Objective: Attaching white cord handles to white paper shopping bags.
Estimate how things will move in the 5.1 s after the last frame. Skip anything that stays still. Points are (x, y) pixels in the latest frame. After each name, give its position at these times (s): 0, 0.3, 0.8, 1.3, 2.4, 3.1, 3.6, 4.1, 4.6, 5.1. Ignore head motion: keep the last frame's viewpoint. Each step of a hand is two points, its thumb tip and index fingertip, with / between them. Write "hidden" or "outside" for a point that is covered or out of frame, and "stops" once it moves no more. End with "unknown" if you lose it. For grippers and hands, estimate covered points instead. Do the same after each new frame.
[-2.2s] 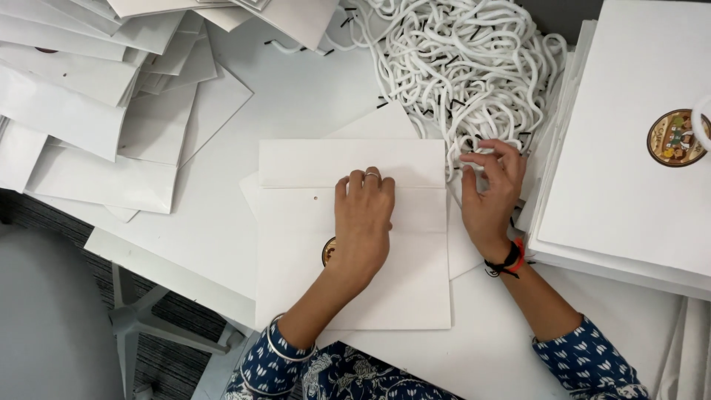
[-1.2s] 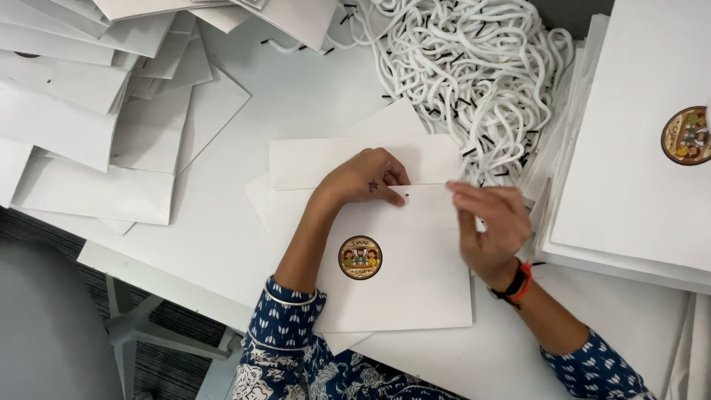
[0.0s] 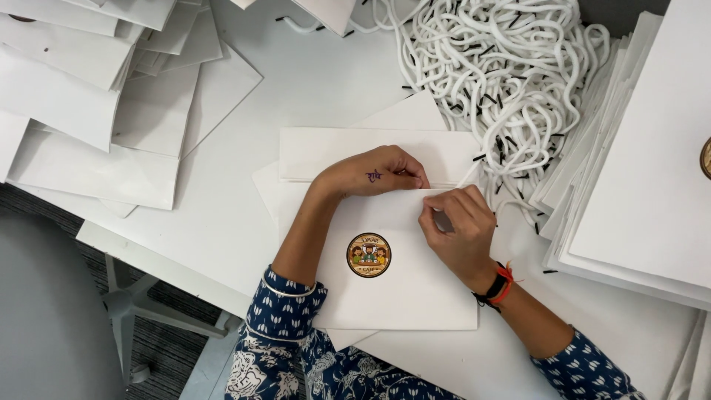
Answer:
white paper bag with round logo: (378, 229) (378, 230) (378, 230) (378, 229) (390, 225) (412, 221) (410, 220) stops
white cord handle with black tips: (464, 180) (463, 180) (462, 177) (462, 177) (467, 193) (430, 253) (408, 229) (407, 229) (401, 232) (386, 229)
left hand: (420, 186)/(422, 192) (418, 197)/(426, 195) (422, 188)/(422, 189) (405, 205)/(425, 187) (383, 204)/(382, 179) (407, 198)/(402, 175) (403, 202)/(404, 179) (409, 204)/(407, 170) (410, 197)/(408, 190) (368, 194)/(369, 177)
right hand: (429, 201)/(431, 202) (419, 203)/(426, 204) (424, 200)/(427, 202) (421, 202)/(427, 194) (441, 211)/(441, 222) (399, 324)/(396, 321) (472, 200)/(459, 182) (589, 144)/(579, 123) (431, 196)/(425, 182) (425, 208)/(429, 202)

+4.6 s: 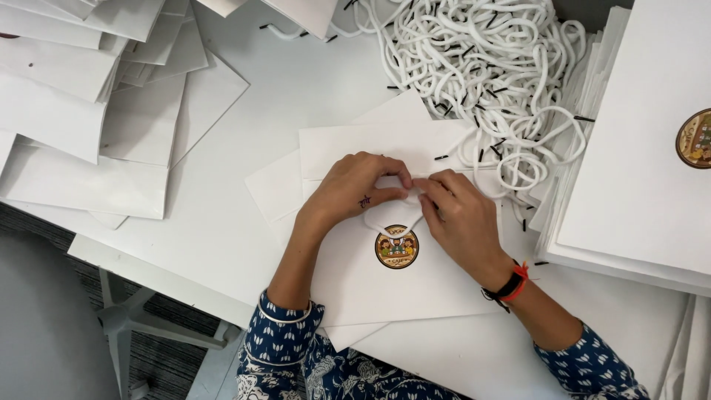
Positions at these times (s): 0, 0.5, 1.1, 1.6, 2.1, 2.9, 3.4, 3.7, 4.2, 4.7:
white paper bag with round logo: (402, 222) (400, 221) (411, 228) (411, 228) (412, 229) (409, 228) (409, 228) (408, 229) (402, 207) (406, 222)
white cord handle with black tips: (394, 234) (379, 232) (366, 239) (365, 241) (363, 244) (360, 237) (359, 243) (358, 244) (401, 231) (401, 231)
left hand: (403, 199)/(401, 192) (361, 197)/(361, 180) (374, 184)/(373, 183) (374, 206)/(375, 192) (373, 209)/(372, 192) (377, 192)/(371, 196) (374, 179)/(376, 183) (381, 183)/(387, 171) (370, 196)/(382, 180) (381, 223)/(387, 206)
right hand: (423, 197)/(417, 184) (418, 210)/(421, 203) (388, 199)/(385, 196) (386, 205)/(384, 202) (385, 208)/(380, 205) (377, 202)/(384, 188) (381, 201)/(386, 190) (384, 200)/(387, 191) (442, 173)/(443, 168) (416, 211)/(438, 173)

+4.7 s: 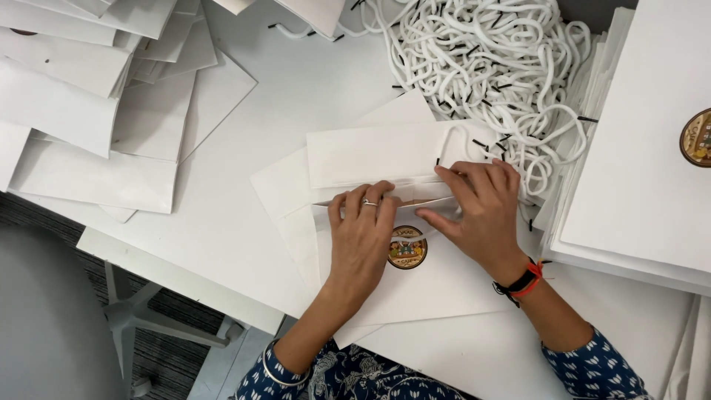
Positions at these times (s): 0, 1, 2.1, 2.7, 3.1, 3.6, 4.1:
white paper bag with round logo: (409, 220) (394, 218) (395, 227) stops
white cord handle with black tips: (457, 129) (457, 129) (455, 180) (447, 203) stops
left hand: (384, 221)/(390, 204) (389, 231)/(414, 204) (413, 243)/(416, 241) (425, 238)/(437, 230) (433, 243)/(444, 236) (427, 238)/(434, 232) (429, 243)/(436, 243)
right hand: (420, 210)/(442, 171) (454, 210)/(441, 203) (433, 194)/(428, 184) (448, 221)/(444, 221) (446, 223)/(440, 219) (445, 223)/(439, 222) (447, 232)/(434, 226)

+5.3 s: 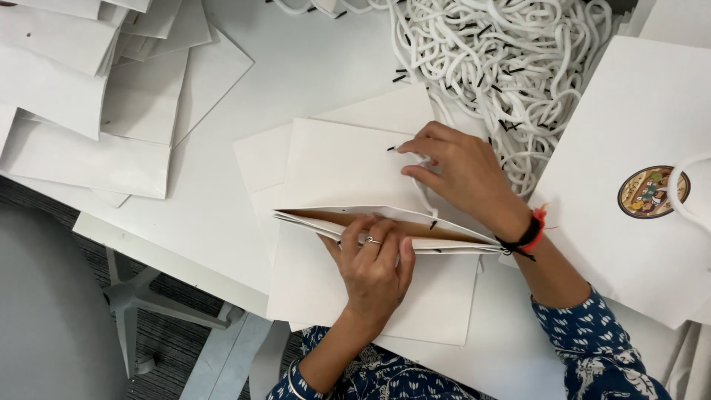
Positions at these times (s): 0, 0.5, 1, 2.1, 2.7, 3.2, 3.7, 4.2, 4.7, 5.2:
white paper bag with round logo: (381, 227) (397, 219) (396, 214) (400, 224) (399, 237) (426, 115) (618, 191) (634, 215) (643, 219) (710, 275)
white cord handle with black tips: (352, 226) (352, 226) (352, 226) (352, 226) (368, 220) (349, 150) (589, 183) (607, 235) (619, 241) (685, 291)
white cord handle with black tips: (420, 183) (426, 211) (392, 217) (406, 169) (430, 180) (422, 54) (664, 143) (693, 173) (702, 182) outside
bunch of white paper bags with handles: (628, 183) (628, 183) (628, 183) (628, 183) (691, 203) (690, 190) outside (698, 99) outside outside
left hand: (406, 237)/(395, 236) (374, 240)/(373, 235) (356, 229)/(354, 223) (402, 246)/(355, 224) (348, 202)/(298, 160) (319, 118)/(314, 92) (544, 152)/(536, 141) (583, 206)/(551, 147) (613, 207)/(554, 119) (585, 250)/(520, 141)
right hand: (405, 170)/(405, 153) (373, 205)/(367, 199) (359, 227)/(353, 223) (421, 183)/(418, 159) (530, 223)/(537, 202) (602, 200)/(615, 181) outside (673, 252)/outside outside outside

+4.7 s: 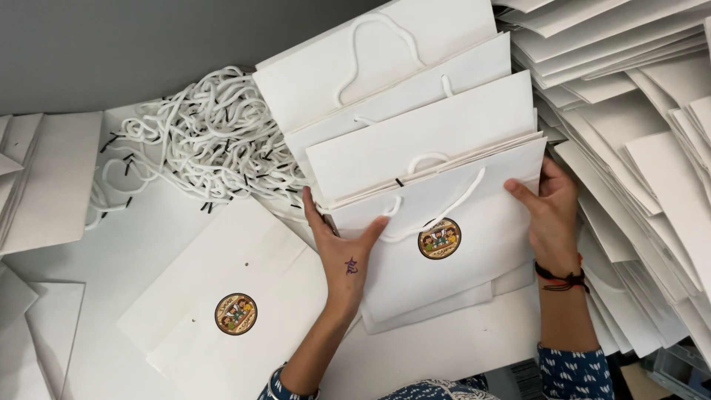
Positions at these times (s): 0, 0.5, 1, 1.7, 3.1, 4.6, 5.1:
white paper bag with round logo: (428, 198) (467, 227) (473, 265) (465, 225) hidden hidden hidden
white cord handle with black tips: (422, 229) (455, 255) (457, 292) (466, 280) hidden hidden hidden
white cord handle with black tips: (427, 157) (469, 222) (469, 258) (471, 190) hidden hidden hidden
bunch of white paper bags with handles: (394, 89) (427, 131) (468, 170) (451, 104) outside outside hidden
bunch of white paper bags with handles: hidden hidden (453, 62) (453, 62) (453, 62) (453, 62) (422, 163)
left hand: (387, 218)/(306, 186) (383, 271)/(279, 231) (360, 303)/(312, 270) (395, 276)/(360, 227) outside (454, 235)/(445, 193) (401, 231)/(343, 184)
right hand: (506, 181)/(518, 155) (563, 211)/(599, 160) (534, 261)/(562, 206) (564, 221)/(578, 197) outside (507, 224)/(508, 221) (429, 263)/(422, 212)

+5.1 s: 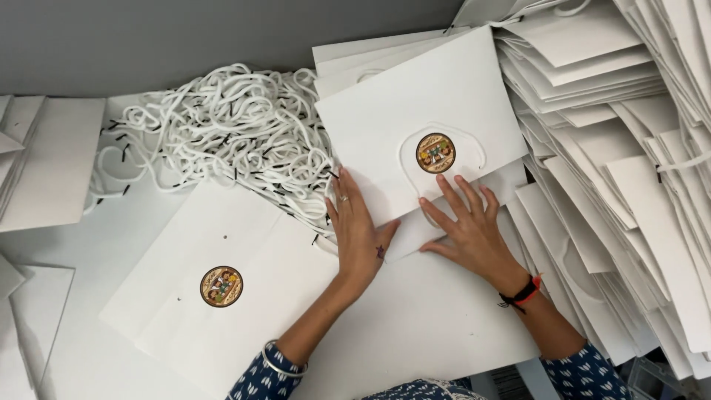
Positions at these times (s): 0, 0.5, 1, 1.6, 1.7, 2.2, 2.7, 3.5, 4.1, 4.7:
bunch of white paper bags with handles: (422, 139) (411, 112) (407, 110) (369, 138) (363, 139) (377, 162) (417, 137) outside hidden hidden
white paper bag with round logo: (220, 280) (220, 280) (220, 280) (220, 280) (220, 280) (220, 280) (220, 280) (220, 280) (220, 280) (245, 286)
white cord handle with black tips: hidden hidden hidden hidden hidden hidden hidden (502, 178) (453, 172) (356, 244)
left hand: (396, 223)/(344, 174) (374, 186)/(326, 143) (340, 169)/(310, 155) (312, 143)/(311, 144) (318, 153)/(314, 144) (343, 186)/(317, 156) (328, 150)/(309, 118) outside (448, 235)/(446, 222) (265, 321)/(227, 308)
right hand: (422, 256)/(417, 205) (414, 212)/(413, 162) (438, 181)/(422, 140) (418, 186)/(407, 177) (421, 202)/(404, 184) (443, 178)/(480, 137) (481, 186)/(492, 158) (488, 168)/(492, 167) (478, 182)/(474, 178) (363, 253)/(357, 237)

